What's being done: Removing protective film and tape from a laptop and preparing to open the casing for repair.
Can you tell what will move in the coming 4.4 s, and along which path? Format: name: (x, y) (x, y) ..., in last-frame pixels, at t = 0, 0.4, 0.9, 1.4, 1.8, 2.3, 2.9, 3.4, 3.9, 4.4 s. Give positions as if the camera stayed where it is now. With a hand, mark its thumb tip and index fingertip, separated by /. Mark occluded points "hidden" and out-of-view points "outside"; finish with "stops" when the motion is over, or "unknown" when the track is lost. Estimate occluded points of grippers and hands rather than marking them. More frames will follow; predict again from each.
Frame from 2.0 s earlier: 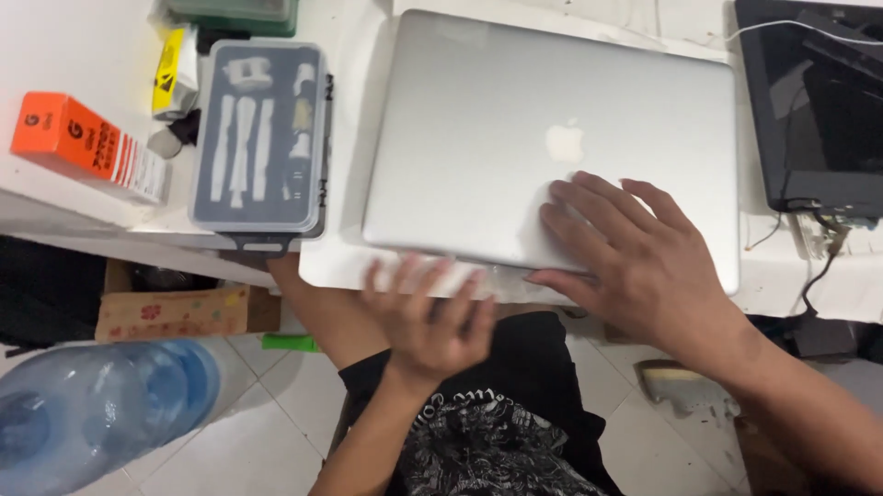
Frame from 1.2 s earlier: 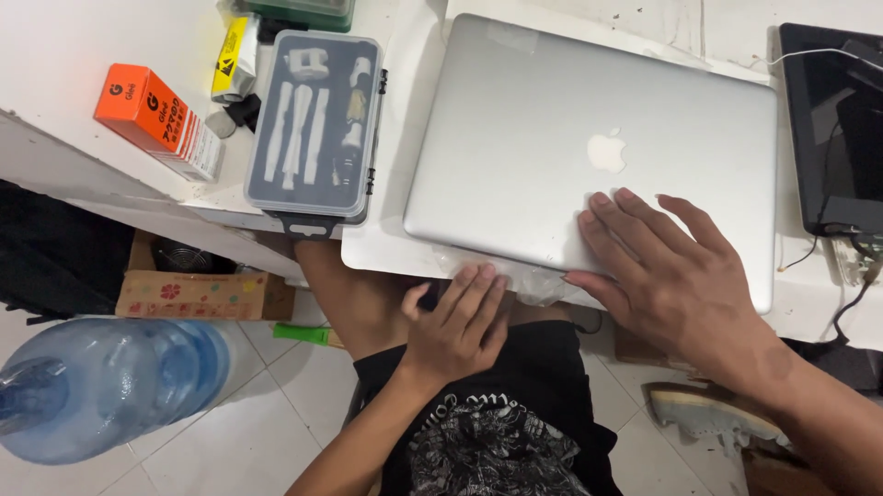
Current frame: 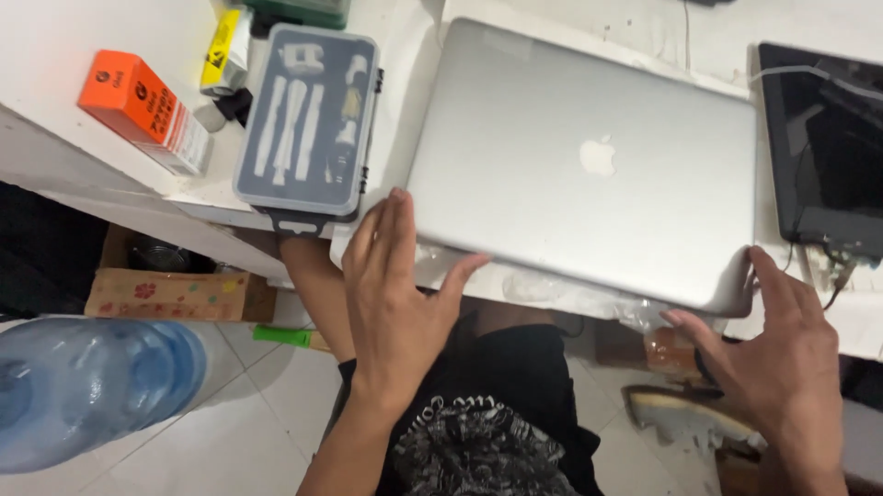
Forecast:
silver MacBook Pro laptop: (589, 163) (596, 162) (675, 119) (732, 29) (730, 21) (715, 74) (663, 124) (630, 150) (603, 174) (602, 179)
left hand: (484, 262)/(405, 195) (490, 246)/(434, 201) (544, 164)/(428, 108) (487, 35)/outside outside (493, 46)/outside (477, 144)/(422, 117) (476, 224)/(406, 182) (461, 278)/(393, 217) (615, 312)/(604, 246)
right hand: (675, 314)/(754, 249) (685, 303)/(762, 251) (843, 198)/outside outside outside outside (866, 262)/outside (780, 300)/(852, 279) (773, 322)/(791, 292) (581, 122)/(614, 83)

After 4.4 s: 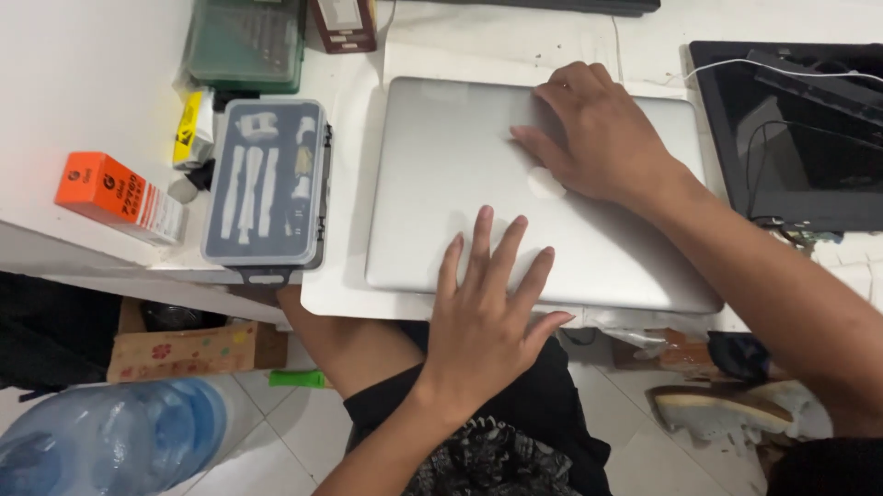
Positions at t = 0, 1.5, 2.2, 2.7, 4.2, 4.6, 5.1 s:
silver MacBook Pro laptop: (544, 193) (536, 201) (533, 221) (540, 264) (532, 223) (533, 218) (553, 208)
left hand: (573, 318)/(548, 256) (516, 291)/(510, 265) (514, 365)/(501, 348) (471, 375)/(431, 415) (538, 225)/(533, 143) (519, 343)/(529, 271) (536, 281)/(545, 253)
right hand: (518, 142)/(545, 102) (508, 115)/(563, 100) (579, 149)/(617, 155) (588, 188)/(633, 229) (526, 343)/(526, 369) (538, 339)/(528, 343) (575, 313)/(579, 338)

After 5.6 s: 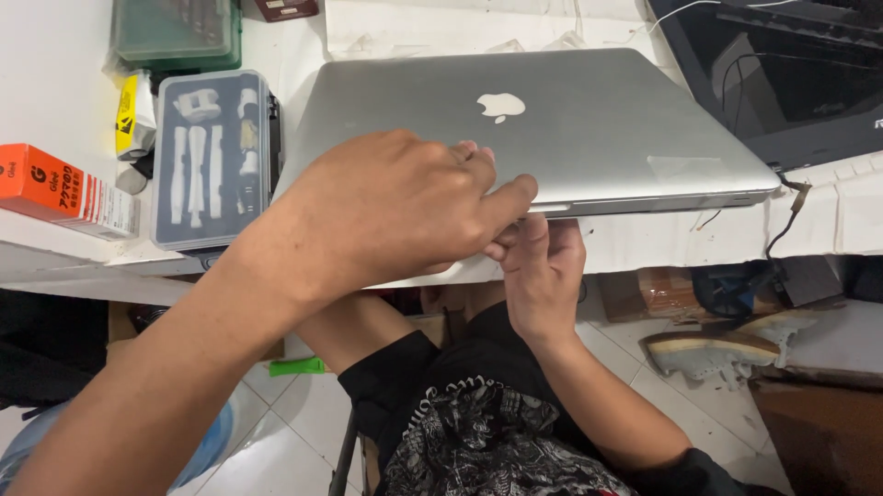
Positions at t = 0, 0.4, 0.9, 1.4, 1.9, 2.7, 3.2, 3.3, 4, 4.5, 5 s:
silver MacBook Pro laptop: (513, 135) (515, 126) (515, 125) (516, 118) (503, 137) (494, 157) (495, 158) (497, 158) (512, 132) (502, 129) (487, 127)
left hand: (486, 207)/(493, 186) (480, 197)/(488, 177) (476, 164)/(499, 168) (462, 163)/(503, 156) (465, 213)/(510, 203) (481, 270)/(499, 255) (480, 274)/(492, 255) (484, 274)/(492, 255) (488, 202)/(513, 194) (487, 210)/(482, 184) (426, 229)/(418, 206)
right hand: (538, 219)/(489, 233) (540, 203)/(495, 208) (548, 194)/(544, 243) (547, 179)/(547, 223) (563, 267)/(553, 269) (600, 268)/(607, 243) (621, 321)/(623, 315) (604, 329)/(614, 329) (649, 258)/(693, 185) (528, 224)/(529, 153) (541, 228)/(525, 155)

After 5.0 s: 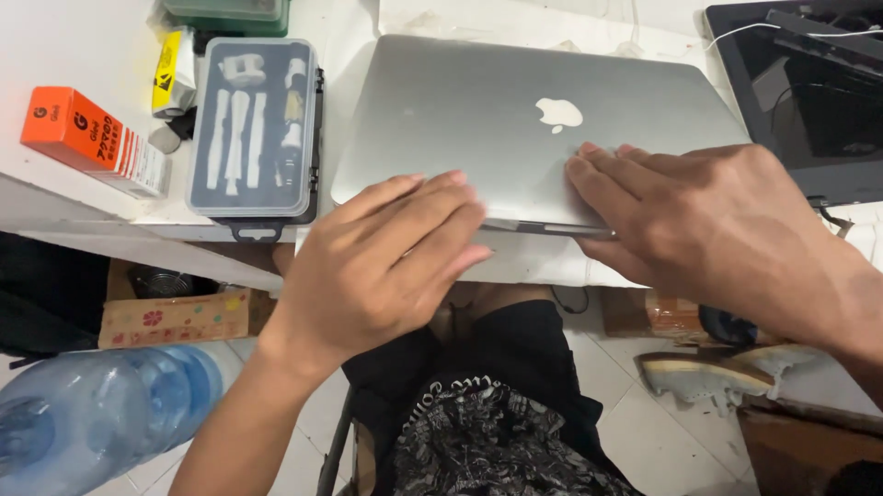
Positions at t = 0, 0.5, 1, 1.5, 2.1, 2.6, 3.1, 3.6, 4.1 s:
silver MacBook Pro laptop: (555, 138) (558, 136) (556, 138) (559, 138) (556, 144) (554, 150) (549, 155) (550, 155) (543, 159)
left hand: (484, 235)/(481, 211) (479, 259)/(488, 262) (393, 206)/(402, 205) (374, 279)/(389, 270) (386, 289)/(382, 275) (400, 322)/(388, 301) (511, 277)/(529, 266) (540, 265)/(532, 257) (526, 277)/(517, 246)
right hand: (587, 245)/(583, 170) (587, 239)/(581, 156) (588, 244)/(587, 166) (583, 248)/(587, 166) (584, 254)/(579, 172) (577, 256)/(569, 188) (567, 258)/(566, 200) (560, 281)/(555, 186) (548, 281)/(538, 220)

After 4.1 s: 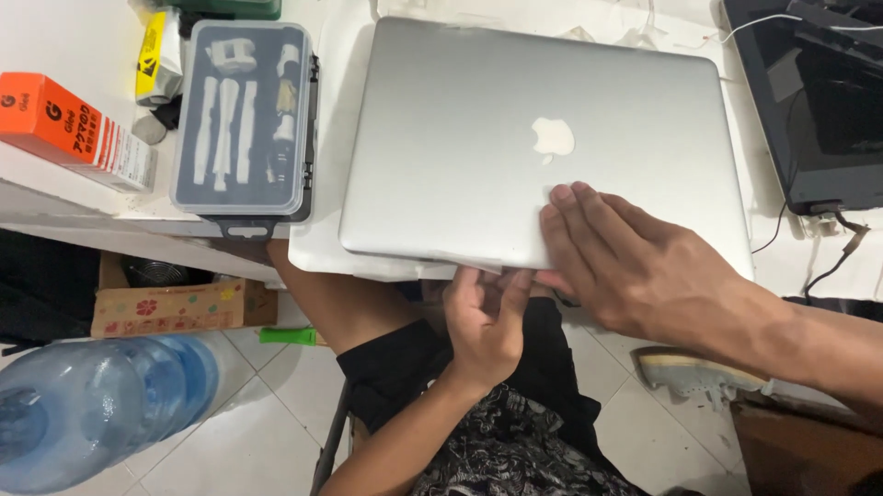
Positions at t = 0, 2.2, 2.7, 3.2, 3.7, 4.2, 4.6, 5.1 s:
silver MacBook Pro laptop: (546, 152) (557, 140) (559, 137) (539, 127) (539, 127) (553, 120) (547, 125) (549, 130)
left hand: (527, 276)/(517, 243) (550, 258)/(534, 274) (544, 263)/(549, 297) (574, 360)/(587, 389) (615, 419)/(642, 400) (453, 271)/(461, 257) (455, 289)/(461, 286) (456, 302)/(463, 292)

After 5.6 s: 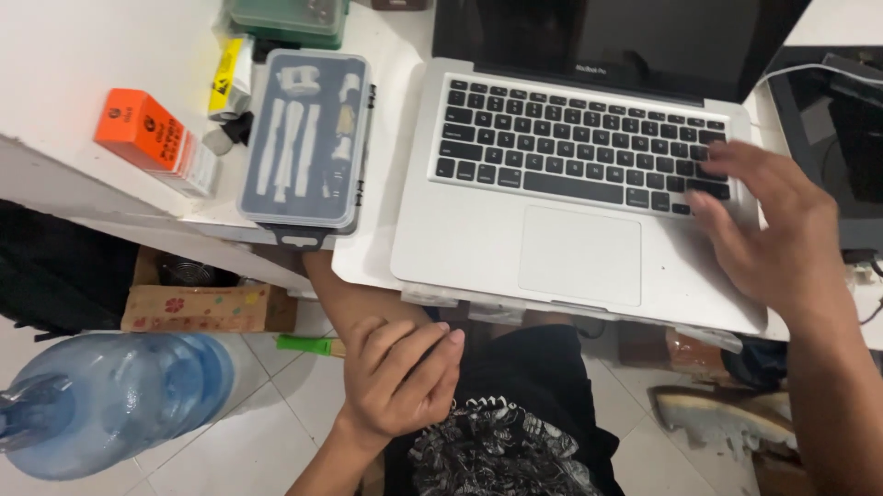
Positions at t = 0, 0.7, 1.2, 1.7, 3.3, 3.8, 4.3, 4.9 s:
left hand: (455, 346)/(462, 337) (459, 477)/(536, 460) unknown
right hand: (694, 201)/(705, 171) (744, 332)/(754, 299) (742, 343)/(742, 295) (741, 346)/(746, 298) unknown

